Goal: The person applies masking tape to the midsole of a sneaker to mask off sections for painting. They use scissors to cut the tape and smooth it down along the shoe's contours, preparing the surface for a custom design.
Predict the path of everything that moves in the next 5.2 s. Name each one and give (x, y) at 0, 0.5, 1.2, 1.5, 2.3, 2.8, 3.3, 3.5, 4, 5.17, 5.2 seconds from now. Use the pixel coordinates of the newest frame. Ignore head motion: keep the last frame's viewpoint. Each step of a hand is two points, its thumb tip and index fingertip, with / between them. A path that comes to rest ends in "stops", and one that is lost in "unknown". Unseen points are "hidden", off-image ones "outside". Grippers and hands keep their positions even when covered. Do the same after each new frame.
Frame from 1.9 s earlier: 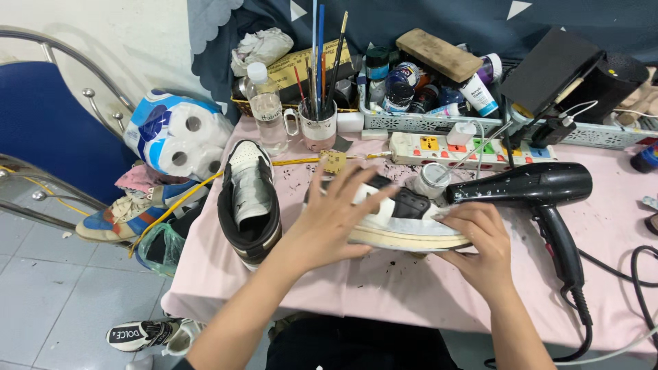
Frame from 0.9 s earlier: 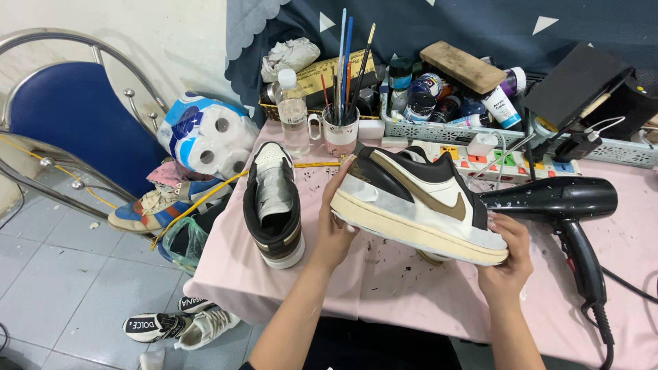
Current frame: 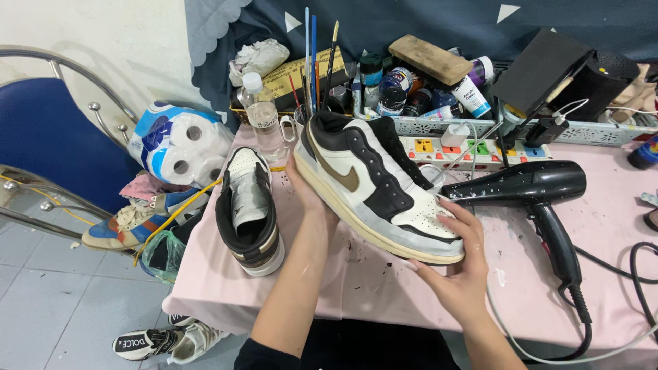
white and black low-top sneaker with brown swoosh and cream midsole: (375, 190) (368, 179) (354, 178) (366, 183) (350, 185) (350, 185) (350, 185) (350, 185) (350, 185) (350, 178) (354, 181)
roll of masking tape: hidden hidden (428, 221) (437, 218) (420, 224) (442, 233) (443, 234) (439, 261) (453, 235) (476, 282) (477, 287)
left hand: (289, 156)/(319, 139) (322, 166)/(347, 152) (315, 145)/(343, 144) (333, 154)/(359, 160) (409, 247)/(394, 214) (403, 228)/(395, 226) (446, 223)/(434, 212) (473, 229)/(462, 217) (450, 204)/(453, 188) (346, 168)/(336, 150) (347, 169)/(339, 150)
right hand: (406, 262)/(438, 218) (408, 254)/(428, 213) (435, 246)/(433, 237) (455, 243)/(450, 236) (461, 236)/(445, 221) (433, 252)/(444, 230) (436, 273)/(435, 258) (480, 260)/(476, 233) (447, 258)/(451, 217) (502, 245)/(491, 243) (504, 248)/(493, 247)

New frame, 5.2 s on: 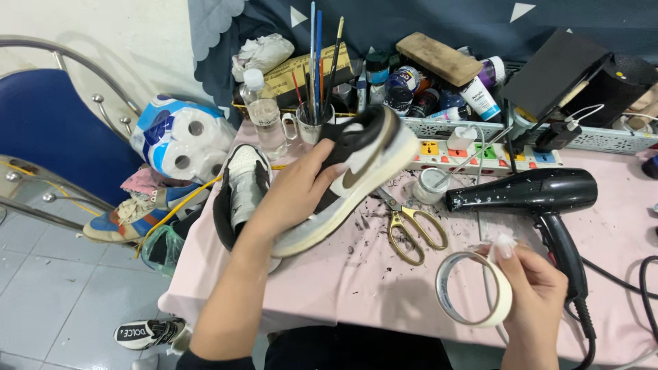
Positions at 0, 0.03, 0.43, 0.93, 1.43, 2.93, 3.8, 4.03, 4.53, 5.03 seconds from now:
white and black low-top sneaker with brown swoosh and cream midsole: (347, 180) (351, 182) (403, 227) stops
roll of masking tape: (474, 289) (475, 294) (484, 344) (435, 315) (390, 297) hidden hidden hidden hidden hidden
left hand: (343, 170)/(333, 151) (344, 171)/(337, 151) (396, 206)/(408, 193) (405, 229)/(400, 201) (382, 337)/(371, 305) (423, 283)/(421, 264) (421, 278)/(411, 264) (419, 276)/(409, 261) stops
right hand: (501, 252)/(490, 249) (503, 255)/(492, 253) (510, 289)/(492, 282) (475, 270)/(475, 264) (443, 283)/(438, 263) (487, 268)/(490, 265) (485, 266)/(488, 263) (479, 266)/(495, 262) (488, 270)/(495, 261) (500, 270)/(512, 265)

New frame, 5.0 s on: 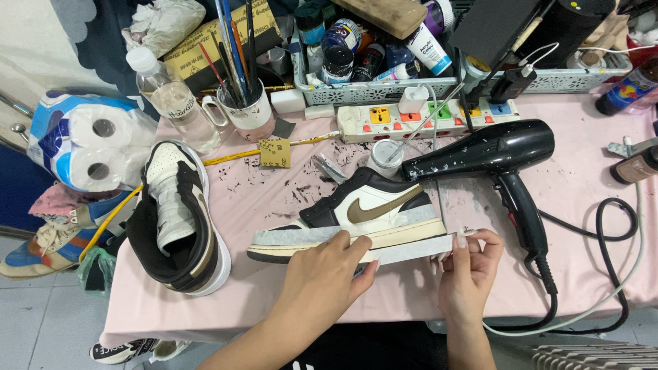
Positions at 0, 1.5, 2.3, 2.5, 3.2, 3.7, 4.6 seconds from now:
roll of masking tape: hidden hidden hidden hidden hidden (345, 273) (315, 281)
left hand: (374, 266)/(361, 248) (374, 269)/(363, 254) (373, 268)/(359, 254) (372, 268)/(360, 254) (374, 271)/(366, 250) (372, 273)/(347, 249) (332, 292)/(323, 262)
right hand: (460, 241)/(472, 234) (452, 239)/(465, 233) (447, 237)/(468, 232) (438, 248)/(442, 242) (412, 265)/(416, 248) (403, 262)/(402, 250) (408, 256)/(403, 246)

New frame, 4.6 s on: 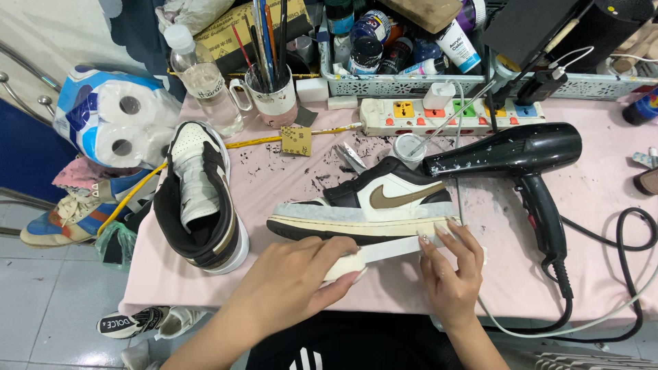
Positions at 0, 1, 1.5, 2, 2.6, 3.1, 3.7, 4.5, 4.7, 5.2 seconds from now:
roll of masking tape: (339, 266) (294, 249) (293, 256) (294, 253) stops
left hand: (356, 279)/(348, 249) (300, 263)/(298, 240) (303, 273)/(300, 249) (305, 270)/(303, 244) (303, 269)/(301, 243) (302, 265)/(299, 241) (301, 265)/(296, 243) (297, 265)/(293, 243) stops
right hand: (425, 251)/(423, 241) (408, 251)/(414, 240) (403, 257)/(403, 253) (388, 259)/(380, 246) (385, 256)/(377, 246) (385, 257)/(377, 245) (383, 255)/(379, 245) (390, 255)/(385, 246) (389, 255)/(383, 249) (390, 257)/(389, 253)

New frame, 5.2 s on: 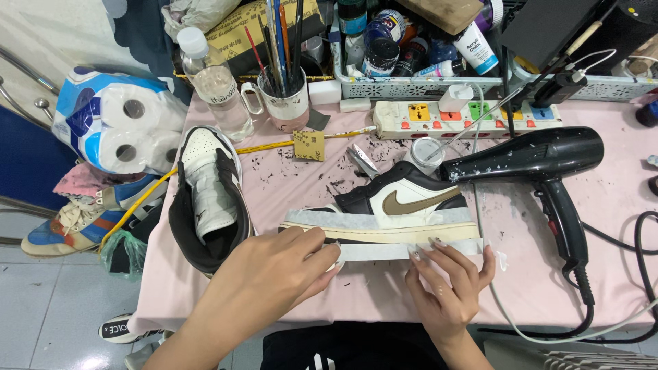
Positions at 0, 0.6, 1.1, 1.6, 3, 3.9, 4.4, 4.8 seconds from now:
left hand: (328, 279)/(323, 258) (330, 278)/(321, 261) (331, 272)/(322, 255) (331, 266)/(320, 252) (317, 258)/(320, 250) stops
right hand: (415, 264)/(416, 261) (408, 268)/(404, 256) (405, 261)/(408, 250) (404, 267)/(401, 254) (380, 260)/(377, 245) (395, 264)/(397, 246) (396, 264)/(391, 249) (395, 266)/(388, 248)

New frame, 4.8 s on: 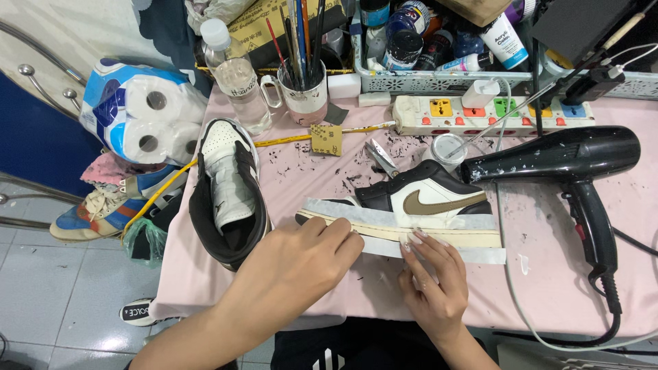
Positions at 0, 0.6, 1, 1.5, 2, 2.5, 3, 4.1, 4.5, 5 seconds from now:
left hand: (334, 259)/(338, 247) (333, 255)/(335, 245) (326, 255)/(332, 244) (325, 250)/(329, 240) (331, 242)/(327, 230) (336, 246)/(329, 227) (334, 242)/(331, 210) (333, 241)/(332, 218) (330, 232)/(319, 214) (327, 223)/(304, 208)
right hand: (412, 265)/(405, 246) (411, 267)/(406, 249) (401, 275)/(393, 246) (392, 261)/(392, 241) (390, 257)/(386, 237) (388, 264)/(381, 246) (385, 269)/(376, 239) (383, 251)/(372, 228) stops

